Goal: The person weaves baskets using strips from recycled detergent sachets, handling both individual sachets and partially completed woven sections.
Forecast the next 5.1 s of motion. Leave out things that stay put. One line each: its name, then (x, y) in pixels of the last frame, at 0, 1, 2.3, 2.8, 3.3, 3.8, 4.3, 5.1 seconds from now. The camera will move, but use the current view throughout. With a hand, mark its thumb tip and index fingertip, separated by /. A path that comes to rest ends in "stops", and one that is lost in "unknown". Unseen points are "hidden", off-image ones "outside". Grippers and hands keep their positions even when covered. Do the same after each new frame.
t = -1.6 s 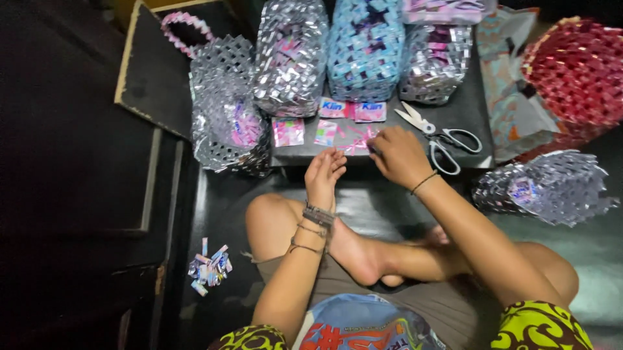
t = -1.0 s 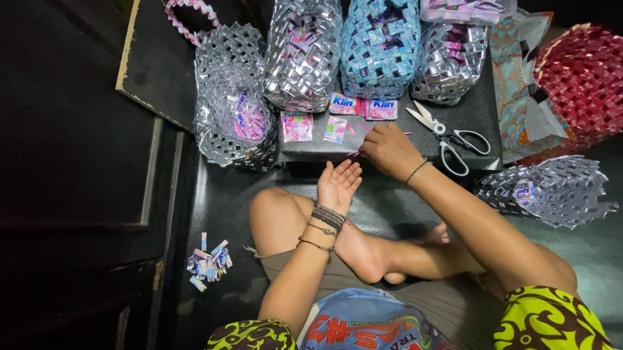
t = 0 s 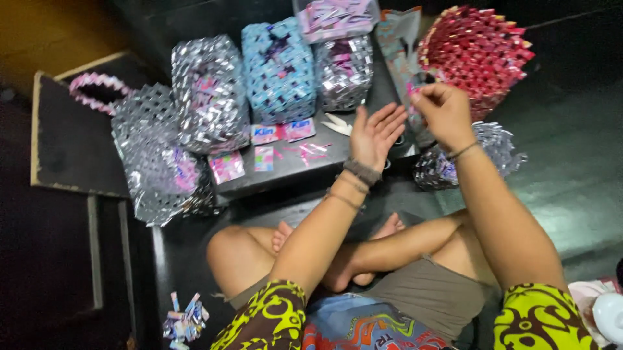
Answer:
left hand: (359, 105)/(393, 104) (331, 117)/(338, 107) (287, 187)/(301, 181) (286, 188)/(301, 183) (289, 189)/(304, 185) (289, 189)/(304, 184) (292, 190)/(303, 185) (345, 211)/(346, 210)
right hand: (411, 96)/(413, 96) (417, 117)/(410, 111) (340, 206)/(347, 210) (342, 203)/(347, 207) (346, 206)/(343, 204) (342, 210)/(345, 208) (341, 213)/(348, 213) (368, 206)/(368, 202)

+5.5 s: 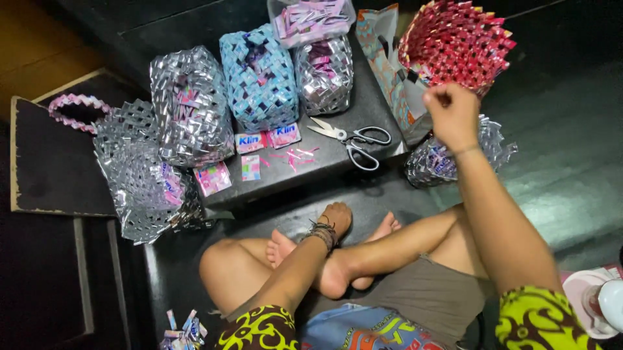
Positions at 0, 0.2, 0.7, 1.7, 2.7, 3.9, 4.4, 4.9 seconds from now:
grey and orange patterned bag: (394, 76) (396, 81) (406, 107) (388, 63) (399, 80) (399, 80) (399, 80) (395, 73)
pinch of thin pink strips: (298, 157) (298, 157) (298, 157) (298, 157) (298, 157) (286, 153) (336, 119) (418, 97)
left hand: (345, 213)/(344, 213) (342, 215)/(344, 211) (332, 194)/(334, 199) (410, 85)/(412, 86) (220, 186)/(239, 172) (256, 193)/(279, 187) (277, 143)/(298, 139) (405, 102)/(413, 93)
right hand: (422, 98)/(424, 95) (425, 77)/(420, 75) (434, 91)/(424, 86) (438, 105)/(436, 105) (298, 169)/(296, 151) (294, 155)/(297, 151) (338, 117)/(338, 116) (428, 92)/(424, 89)

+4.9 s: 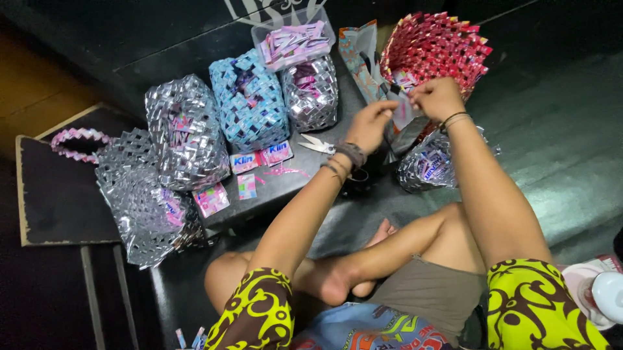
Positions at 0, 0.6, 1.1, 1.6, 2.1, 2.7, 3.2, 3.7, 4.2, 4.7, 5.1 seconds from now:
small bunch of pink offcuts: hidden hidden hidden hidden (285, 173) (285, 173) (281, 180) (299, 156) (319, 130) hidden hidden
left hand: (390, 110)/(397, 101) (360, 136)/(369, 122) (244, 211)/(245, 206) (238, 221)/(241, 218) (284, 200)/(277, 189) (291, 207)/(277, 182) (295, 212)/(281, 187) (293, 204)/(283, 189) (304, 184)/(296, 159) (380, 133)/(392, 120) (366, 144)/(380, 125)
right hand: (412, 98)/(409, 96) (384, 103)/(382, 99) (275, 177)/(269, 171) (277, 182)/(276, 179) (313, 178)/(309, 173) (308, 162)/(306, 154) (291, 179)/(291, 175) (288, 178)/(291, 174) (327, 133)/(325, 132) (409, 101)/(406, 98) (401, 109)/(402, 106)

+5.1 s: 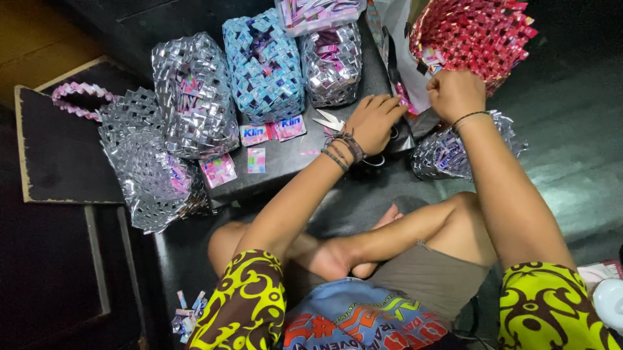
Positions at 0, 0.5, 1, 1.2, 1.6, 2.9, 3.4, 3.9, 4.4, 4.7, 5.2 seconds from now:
small pink sachet scraps: hidden hidden (301, 156) (301, 156) (301, 156) (301, 156) (294, 157) (280, 164) (380, 124) (441, 99) hidden
left hand: (389, 127)/(407, 108) (309, 138)/(313, 129) (301, 160)/(298, 141) (308, 153)/(305, 148) (312, 145)/(316, 146) (313, 179)/(302, 158) (312, 179)/(302, 157) (300, 178)/(289, 158) (301, 172)/(294, 156) (391, 131)/(391, 105) (411, 109)/(427, 93)
right hand: (430, 91)/(431, 89) (424, 95)/(422, 81) (436, 91)/(445, 100) (425, 97)/(424, 85) (425, 78)/(422, 75) (332, 154)/(330, 130) (320, 158)/(315, 143) (310, 168)/(306, 157) (335, 147)/(337, 146) (425, 95)/(433, 93) (424, 96)/(433, 97)

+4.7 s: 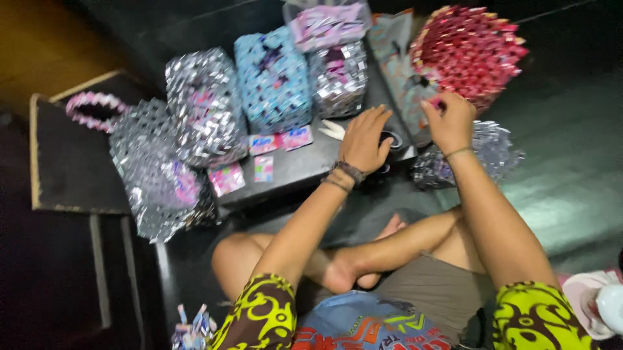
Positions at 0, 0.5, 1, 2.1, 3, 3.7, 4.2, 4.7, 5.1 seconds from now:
grey and orange patterned bag: (401, 76) (400, 66) (406, 67) (391, 41) stops
red woven basket: (467, 56) (467, 56) (467, 56) (449, 65) (446, 68) (448, 64) (449, 64) (454, 65) (465, 63)
bunch of pink Klin detergent sachets: hidden hidden hidden (459, 90) (429, 99) (425, 110) (425, 102) (434, 108) (449, 57)
left hand: (391, 138)/(390, 113) (409, 117)/(424, 102) (407, 118)/(403, 117) (432, 107)/(414, 117) (419, 117)/(407, 121) (415, 112)/(406, 120) (415, 111)/(406, 118) (417, 111)/(407, 119) (421, 110)/(424, 100)
right hand: (422, 105)/(429, 103) (420, 107)/(428, 109) (423, 103)/(434, 109) (451, 132)/(441, 110) (419, 110)/(420, 109) (411, 100)/(406, 101) (412, 124)/(410, 103) (429, 108)/(429, 104) (472, 57)/(456, 44)

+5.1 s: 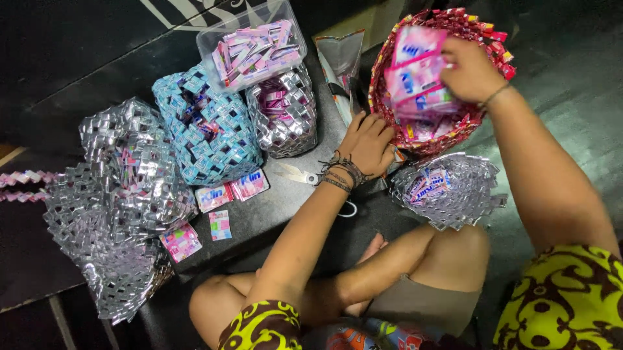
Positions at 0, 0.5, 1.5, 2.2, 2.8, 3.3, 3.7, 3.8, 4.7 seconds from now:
red woven basket: (438, 86) (447, 105) stops
bunch of pink Klin detergent sachets: (419, 76) (480, 52) (346, 169) (274, 254) (249, 288) (238, 314) (231, 310) (227, 310) (224, 289)
left hand: (391, 148)/(394, 132) (410, 137)/(407, 111) (318, 208)/(313, 195) (261, 279)/(248, 270) (238, 311)/(228, 300) (229, 342)/(213, 333) (225, 330)/(209, 322) (222, 326)/(206, 318) (226, 298)/(211, 293)
right hand: (446, 73)/(425, 58) (492, 70)/(510, 52) (380, 165)/(387, 145) (316, 239)/(314, 221) (280, 252)/(269, 234) (293, 289)/(286, 267) (286, 290)/(287, 277) (269, 308)/(274, 297) (239, 313)/(244, 296)

